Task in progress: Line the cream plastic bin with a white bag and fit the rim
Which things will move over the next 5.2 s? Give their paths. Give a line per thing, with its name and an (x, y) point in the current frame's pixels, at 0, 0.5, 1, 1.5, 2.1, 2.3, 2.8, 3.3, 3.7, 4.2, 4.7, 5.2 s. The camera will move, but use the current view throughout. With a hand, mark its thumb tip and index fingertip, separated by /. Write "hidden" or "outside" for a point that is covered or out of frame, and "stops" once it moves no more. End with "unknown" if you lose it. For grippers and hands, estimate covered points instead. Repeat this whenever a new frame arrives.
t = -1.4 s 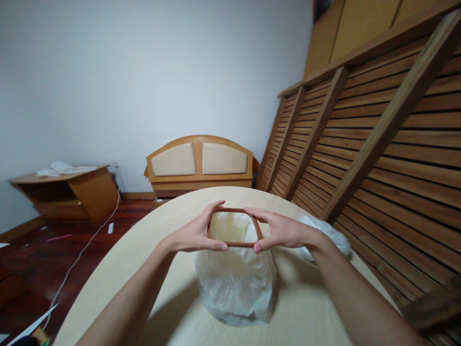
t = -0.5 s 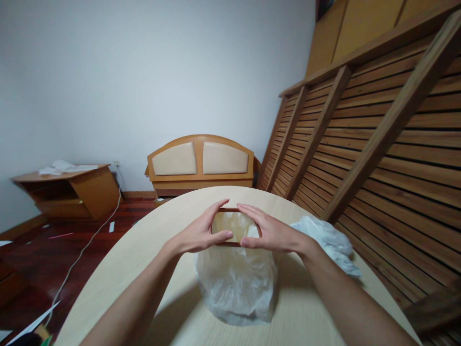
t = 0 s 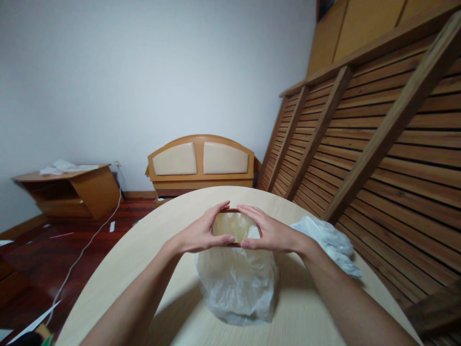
cream plastic bin: (236, 254) (236, 254) (236, 254) (236, 254) (236, 254) (236, 257) (235, 259) (236, 252) (240, 244) (240, 246) stops
white plastic bag: (238, 275) (238, 275) (238, 275) (238, 275) (238, 275) (239, 278) (238, 280) (236, 270) (239, 257) (240, 260) (240, 265) (241, 265)
right hand: (240, 248)/(235, 207) (239, 249)/(235, 208) (240, 250)/(234, 208) (240, 251)/(234, 208) (240, 256)/(234, 208) (240, 256)/(236, 208) (239, 253)/(237, 206) (238, 270)/(242, 237) (245, 270)/(241, 255) (241, 287)/(238, 263) (248, 259)/(254, 224) (247, 240)/(233, 236)

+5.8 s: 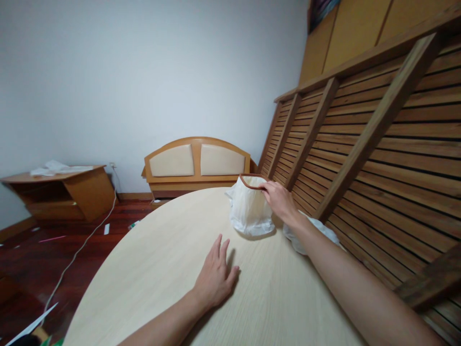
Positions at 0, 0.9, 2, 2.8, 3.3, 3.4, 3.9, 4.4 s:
brown plastic bin rim: (255, 182) (278, 187) stops
cream plastic bin: (252, 205) (274, 202) (279, 203) stops
white plastic bag: (251, 211) (272, 207) (275, 208) (275, 208) (275, 208) (275, 208) (275, 208) (273, 203)
left hand: (236, 266)/(230, 241) (236, 268)/(234, 254) (244, 269)/(240, 247) (236, 246)/(237, 234) stops
right hand: (263, 190)/(257, 188) (289, 193)/(281, 192) (258, 241)/(255, 236) (242, 247)/(243, 230) unknown

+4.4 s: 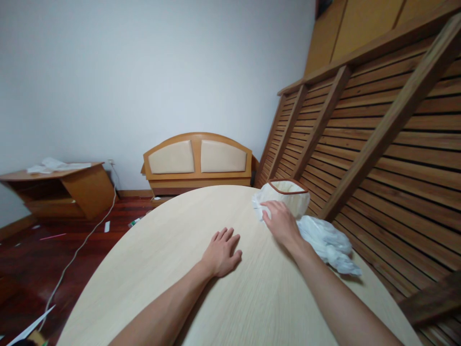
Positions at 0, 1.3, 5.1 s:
brown plastic bin rim: (288, 186) (244, 213) (254, 310)
cream plastic bin: (285, 202) (243, 230) hidden
white plastic bag: (279, 204) (241, 235) (235, 213)
right hand: (265, 212)/(260, 206) (241, 229)/(239, 230) (233, 230)/(235, 232)

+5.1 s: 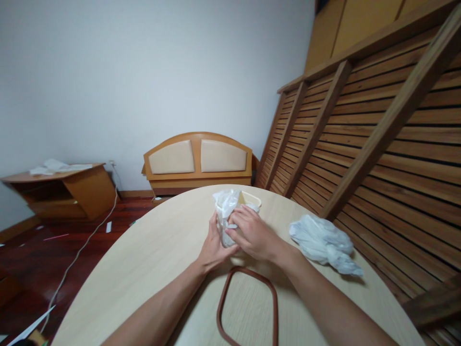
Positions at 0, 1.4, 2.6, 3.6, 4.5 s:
white plastic bag: (231, 212) (232, 216) (243, 210) (233, 208) (169, 247)
white plastic bag: (323, 242) (323, 242) (323, 242) (323, 242) (284, 234)
right hand: (227, 230)/(229, 232) (277, 203)/(273, 198) (244, 229)/(227, 214) (243, 214)/(233, 198) (282, 226)/(284, 215)

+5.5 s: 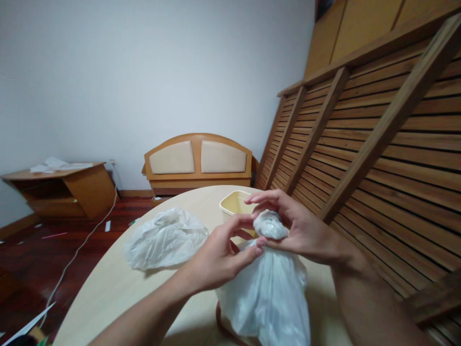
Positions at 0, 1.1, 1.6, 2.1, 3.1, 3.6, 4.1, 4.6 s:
cream plastic bin: (238, 211) (238, 211) (238, 211) (238, 211) (238, 211) (238, 211) (243, 219) (244, 236)
white plastic bag: (267, 284) (243, 252) (238, 254) (237, 251) (221, 234) (226, 256) (208, 234) hidden
left hand: (263, 245)/(259, 222) (227, 206)/(228, 206) (238, 211)/(237, 212) (239, 217)/(227, 189) (211, 194)/(215, 199) unknown
right hand: (258, 242)/(252, 202) (251, 213)/(253, 214) (256, 194)/(254, 190) (236, 223)/(233, 224) (239, 225)/(240, 228) (222, 232)/(230, 218) (241, 225)/(240, 219) (242, 239)/(241, 235)

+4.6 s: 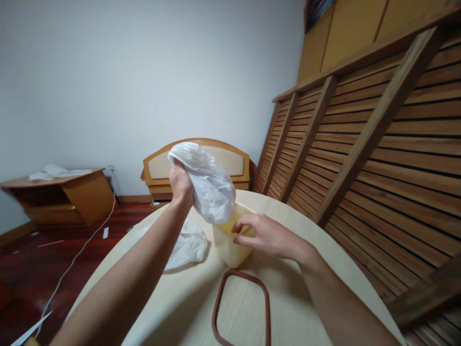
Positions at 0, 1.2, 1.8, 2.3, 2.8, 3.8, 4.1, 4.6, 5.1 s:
white plastic bag: hidden (237, 206) (236, 211) (234, 205) (233, 207) (235, 207) (240, 210) (239, 218) (249, 230)
right hand: (234, 239)/(233, 235) (245, 226)/(247, 197) (236, 233)/(239, 195) (240, 214)/(236, 198) (249, 198)/(249, 193) (246, 218)/(244, 196) (254, 220)/(252, 202) (262, 226)/(245, 199) (306, 200)/(276, 213)

